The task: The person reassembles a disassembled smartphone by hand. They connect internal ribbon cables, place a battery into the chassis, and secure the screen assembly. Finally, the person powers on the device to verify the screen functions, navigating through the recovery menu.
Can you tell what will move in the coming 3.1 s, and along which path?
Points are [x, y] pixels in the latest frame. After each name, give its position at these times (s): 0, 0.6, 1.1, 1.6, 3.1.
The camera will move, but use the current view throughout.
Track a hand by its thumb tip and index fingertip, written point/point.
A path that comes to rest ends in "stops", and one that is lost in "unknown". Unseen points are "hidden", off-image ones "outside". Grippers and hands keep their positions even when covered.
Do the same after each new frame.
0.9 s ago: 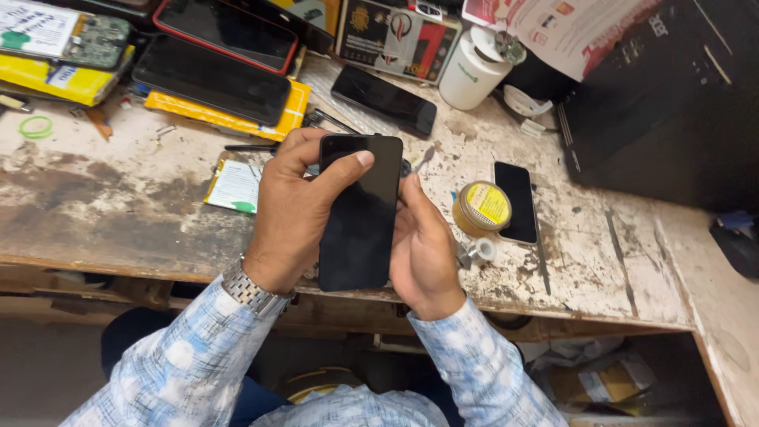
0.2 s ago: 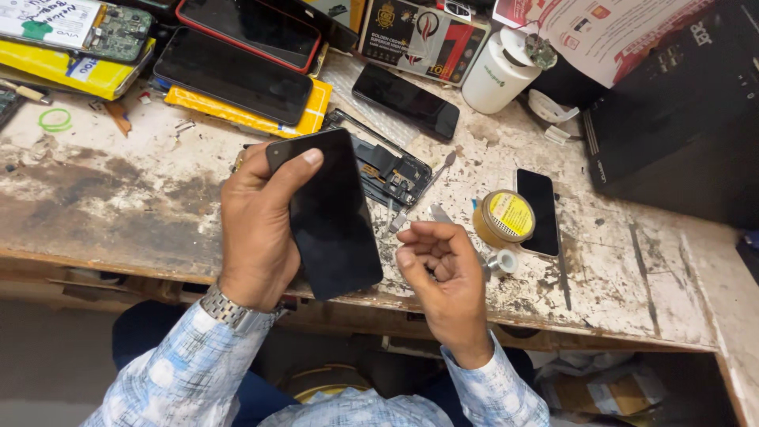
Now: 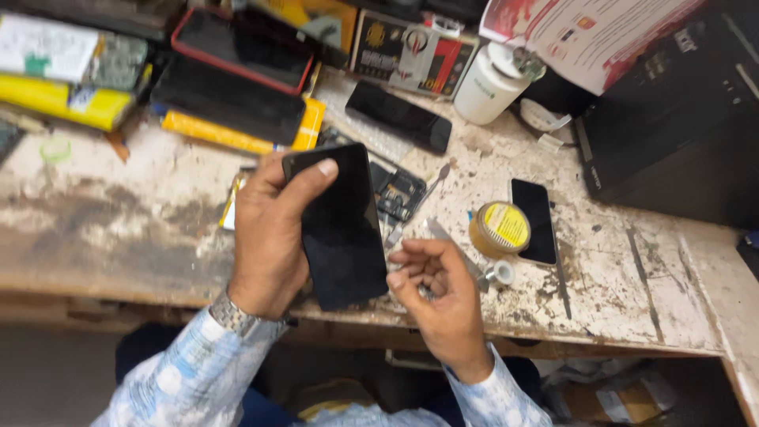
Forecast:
black touchscreen smartphone: [338, 227] [352, 163] [250, 105] [272, 120] [245, 95]
left hand: [329, 171]/[332, 166] [352, 103]/[354, 105] [211, 38]/[222, 30] [249, 54]/[250, 53] [196, 14]/[194, 13]
right hand: [393, 279]/[406, 245] [395, 274]/[405, 244] [405, 273]/[414, 255] [404, 273]/[411, 256] [398, 273]/[403, 267]

